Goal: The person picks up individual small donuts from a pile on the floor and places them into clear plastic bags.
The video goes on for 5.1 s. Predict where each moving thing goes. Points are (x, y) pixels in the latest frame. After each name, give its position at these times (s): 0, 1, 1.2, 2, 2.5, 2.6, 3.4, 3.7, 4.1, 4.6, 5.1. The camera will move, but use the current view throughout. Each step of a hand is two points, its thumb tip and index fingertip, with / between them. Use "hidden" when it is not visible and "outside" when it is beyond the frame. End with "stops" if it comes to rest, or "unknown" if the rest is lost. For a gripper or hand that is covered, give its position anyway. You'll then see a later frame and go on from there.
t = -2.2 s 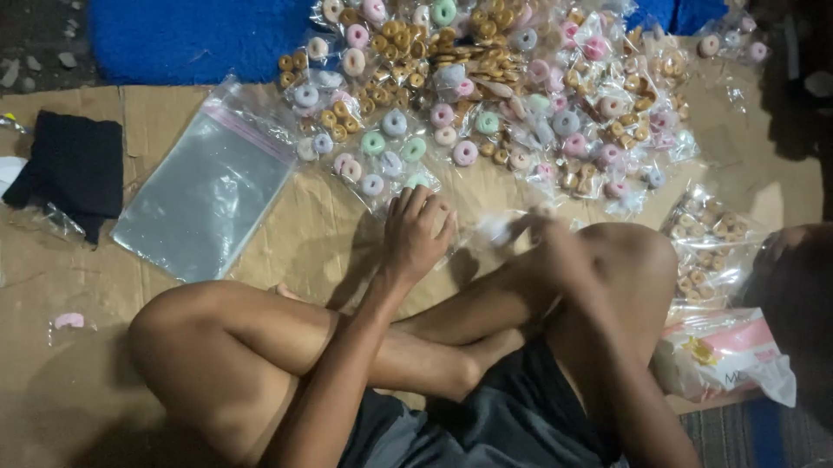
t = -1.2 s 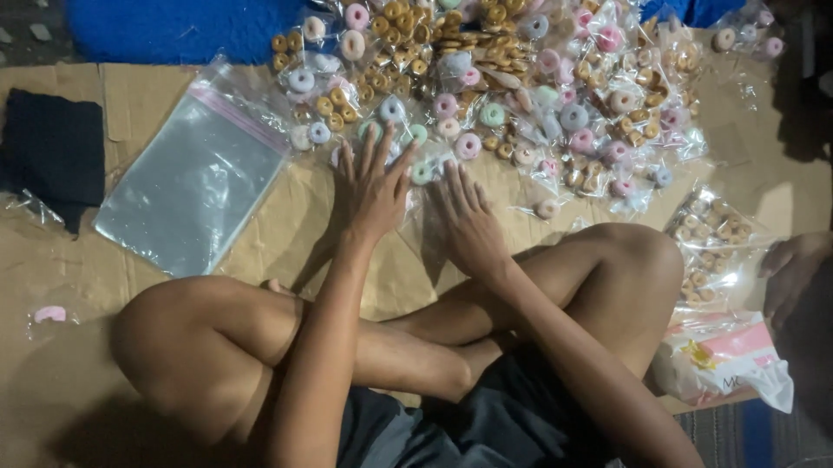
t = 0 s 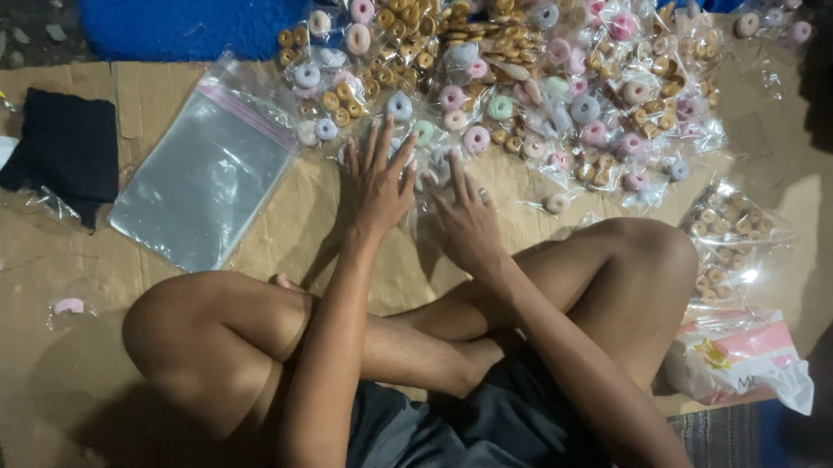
wrapped pale lavender donut: (428, 178) (396, 152) stops
wrapped cream donut: (556, 203) (556, 203) (556, 203) (556, 203) (556, 203) (556, 203) (556, 203) (556, 203) (552, 202) (547, 202) (477, 247)
left hand: (413, 164)/(418, 134) (382, 149)/(377, 122) (393, 154)/(392, 125) (429, 169)/(435, 143) (430, 178)/(433, 149) (430, 178)/(432, 148) (413, 160)/(417, 126) (404, 161)/(404, 128) (406, 165)/(401, 128) (451, 234)/(442, 224) (444, 229)/(438, 228)
right hand: (434, 226)/(423, 176) (441, 234)/(417, 198) (432, 231)/(420, 187) (418, 223)/(446, 166) (428, 236)/(449, 177) (430, 239)/(449, 172) (430, 244)/(433, 176) (456, 285)/(455, 230) (556, 206)/(567, 181) (530, 210)/(542, 190) (469, 261)/(470, 236)

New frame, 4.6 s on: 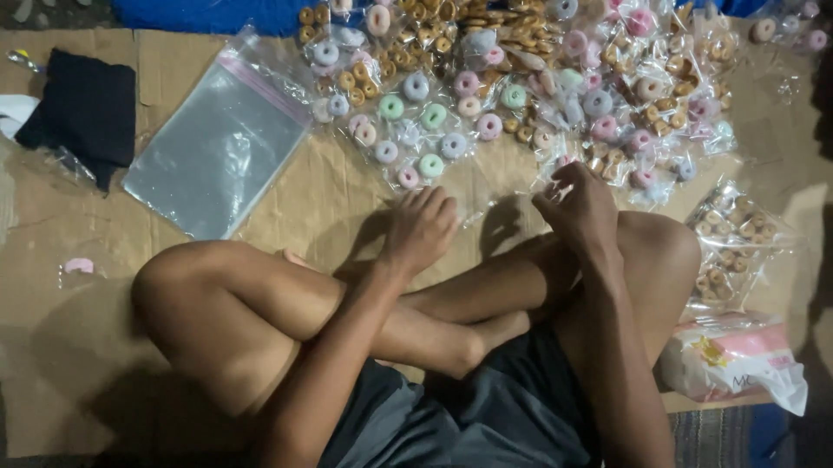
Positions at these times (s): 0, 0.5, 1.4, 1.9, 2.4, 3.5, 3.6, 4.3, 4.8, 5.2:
wrapped cream donut: (557, 192) (485, 232) (448, 211) (453, 212) (447, 198) (422, 203) (420, 203) hidden hidden hidden
wrapped pink donut: (565, 161) (565, 161) (565, 161) (565, 161) (565, 161) (565, 161) (565, 161) (565, 161) (565, 161) (581, 165)
left hand: (460, 220)/(451, 210) (453, 215)/(447, 214) (422, 163)/(426, 134) (395, 158)/(401, 118) (405, 186)/(386, 182) (407, 176)/(405, 144) (404, 176)/(403, 142) (430, 177)/(428, 141) (457, 198)/(447, 144) (443, 229)/(458, 181)
right hand: (539, 200)/(552, 181) (476, 246)/(479, 222) (457, 219)/(458, 193) (460, 204)/(467, 212) (463, 216)/(460, 182) (445, 224)/(435, 195) (445, 218)/(432, 195) (447, 221)/(433, 191) (567, 171)/(585, 146) (573, 163)/(582, 154)

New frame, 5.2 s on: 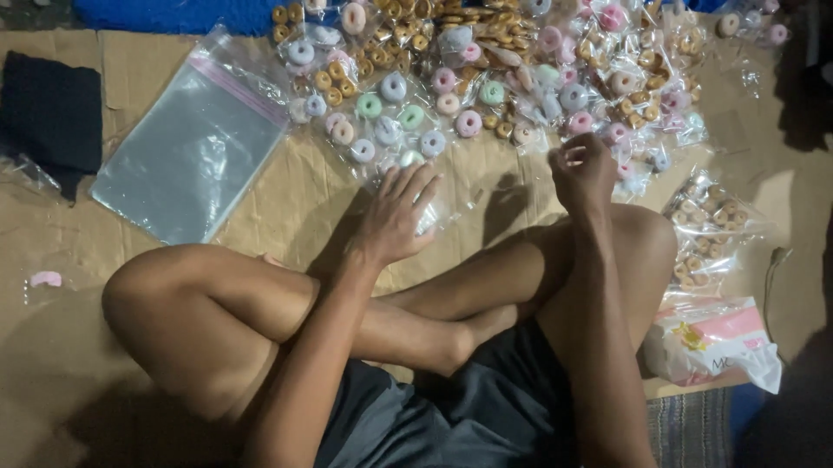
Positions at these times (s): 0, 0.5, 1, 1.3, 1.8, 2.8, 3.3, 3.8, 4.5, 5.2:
wrapped pink donut: (562, 159) (448, 212) (448, 190) (441, 191) (432, 181) (426, 178) (426, 181) hidden hidden hidden
wrapped blue-grey donut: hidden hidden hidden hidden hidden hidden hidden hidden (456, 187) (449, 171)
left hand: (428, 227)/(441, 179) (425, 197)/(422, 195) (419, 201)/(420, 187) (424, 195)/(420, 194) (409, 181)/(407, 168) (426, 179)/(429, 146) (426, 182)/(428, 146) (445, 220)/(454, 171) (439, 192)/(433, 195) (440, 195)/(433, 198)
right hand: (554, 157)/(562, 148) (453, 210)/(455, 210) (456, 195)/(467, 191) (445, 192)/(447, 182) (442, 221)/(434, 177) (440, 230)/(427, 185) (528, 156)/(529, 143) (555, 122)/(563, 123) (482, 189)/(481, 185) (458, 228)/(451, 191)

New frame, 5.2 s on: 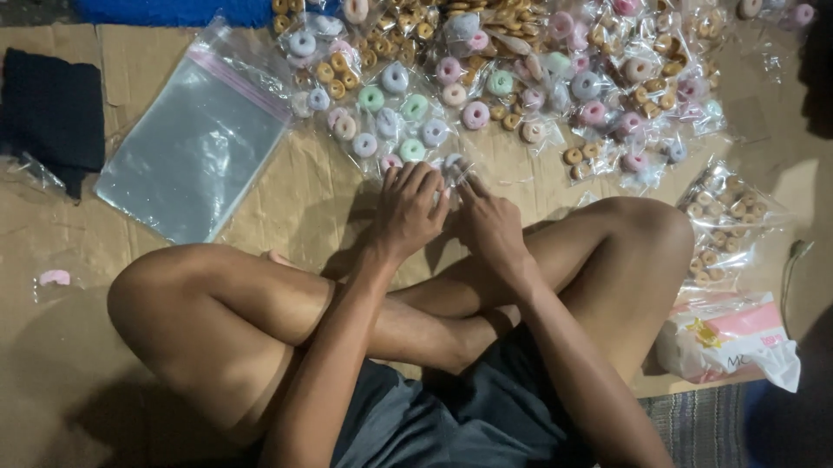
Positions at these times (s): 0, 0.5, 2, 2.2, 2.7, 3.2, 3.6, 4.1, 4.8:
clear plastic bag of pastel donuts: (401, 140) (402, 139) (420, 151) (428, 155) (428, 157) (433, 163) (434, 164) (451, 129) (762, 219)
wrapped cream donut: hidden hidden (432, 200) (450, 206) (466, 198) (472, 202) (475, 200) (492, 186) hidden
wrapped pink donut: hidden hidden (452, 182) (463, 183) (472, 172) (476, 175) (479, 171) (506, 152) hidden
wrapped blue-grey donut: (454, 165) (452, 157) (470, 160) (477, 158) (477, 143) (479, 148) (480, 146) (514, 121) hidden
left hand: (445, 190)/(438, 194) (442, 176)/(446, 149) (379, 124)/(369, 95) (380, 129)/(363, 112) (376, 170)/(372, 136) (387, 198)/(379, 142) (397, 161)/(383, 143) (411, 118)/(402, 89) (785, 118)/(742, 91)
right hand: (463, 223)/(456, 186) (471, 231)/(456, 168) (494, 153)/(495, 154) (496, 156)/(496, 163) (504, 145)/(507, 147) (496, 147)/(501, 150) (495, 146)/(498, 144) (536, 126)/(536, 125) (750, 284)/(746, 282)

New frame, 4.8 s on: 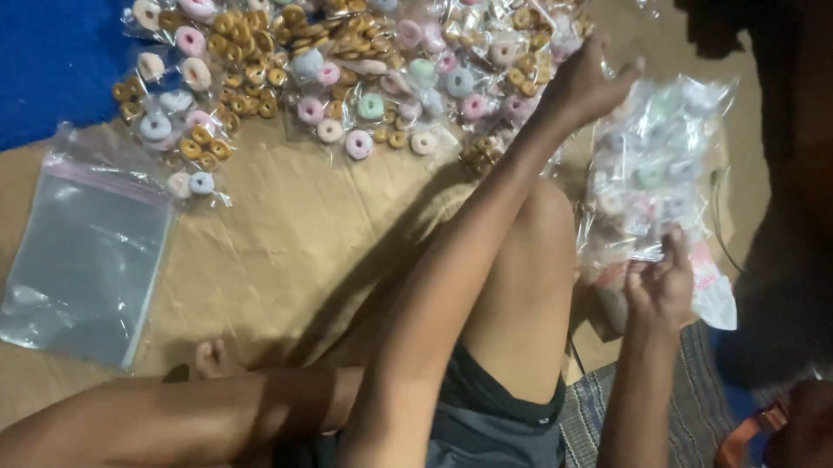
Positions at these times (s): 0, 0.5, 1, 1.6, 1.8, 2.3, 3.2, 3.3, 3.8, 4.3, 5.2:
clear plastic bag of pastel donuts: (655, 169) (645, 190) (651, 188) (585, 195) stops
empty clear plastic bag: hidden hidden hidden hidden hidden (46, 241) (47, 265) (55, 260) (62, 268) (65, 261) (142, 219)
left hand: (645, 61)/(606, 36) (520, 155)/(515, 121) (617, 205)/(623, 178) (506, 216)/(510, 186) (295, 257)/(294, 246) (167, 226)/(146, 209) (135, 197)/(137, 206) (122, 197)/(135, 214) (147, 211)/(105, 198) (136, 214)/(120, 213) (188, 207)/(190, 202)
right hand: (672, 227)/(670, 224) (675, 246)/(674, 245) (642, 260)/(647, 258) (621, 267)/(598, 254) (553, 196)/(567, 196) (270, 209)/(263, 184) (263, 249)/(266, 240) (262, 251)/(265, 242) (264, 253)/(260, 245) (263, 251)/(264, 245) (254, 226)/(256, 209)

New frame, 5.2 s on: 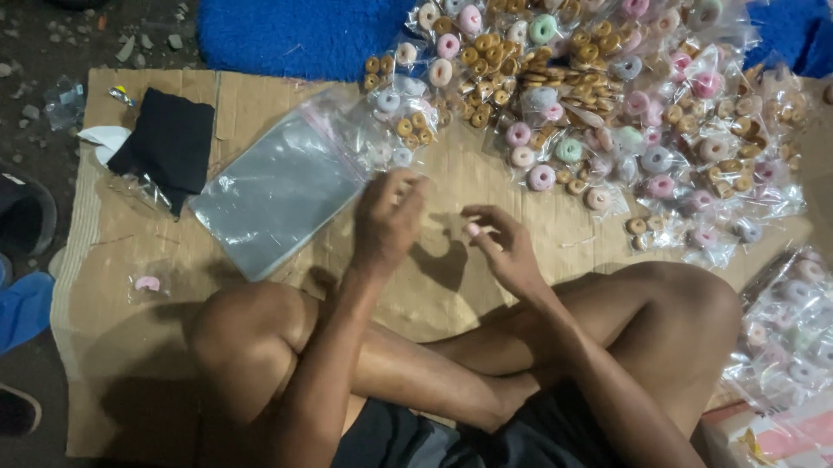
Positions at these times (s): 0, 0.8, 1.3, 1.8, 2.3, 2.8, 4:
empty clear plastic bag: (391, 182) (421, 184) (430, 186) (430, 187) (431, 190) (428, 190) (433, 195)
wrapped peach donut: (522, 156) (522, 156) (522, 156) (522, 156) (522, 156) hidden (547, 259)
wrapped green donut: (569, 151) (569, 151) (569, 151) (569, 151) (573, 150) hidden (598, 202)
left hand: (422, 187)/(427, 184) (448, 218)/(439, 178) (472, 238)/(472, 196) (454, 213)/(467, 204) (459, 232)/(469, 216) (458, 240)/(465, 210) (465, 233)/(469, 227)
right hand: (468, 224)/(464, 210) (495, 208)/(493, 216) (510, 217)/(515, 209) (531, 192)/(550, 192) (544, 178)/(560, 175) (506, 157)/(500, 127) (568, 243)/(560, 232)

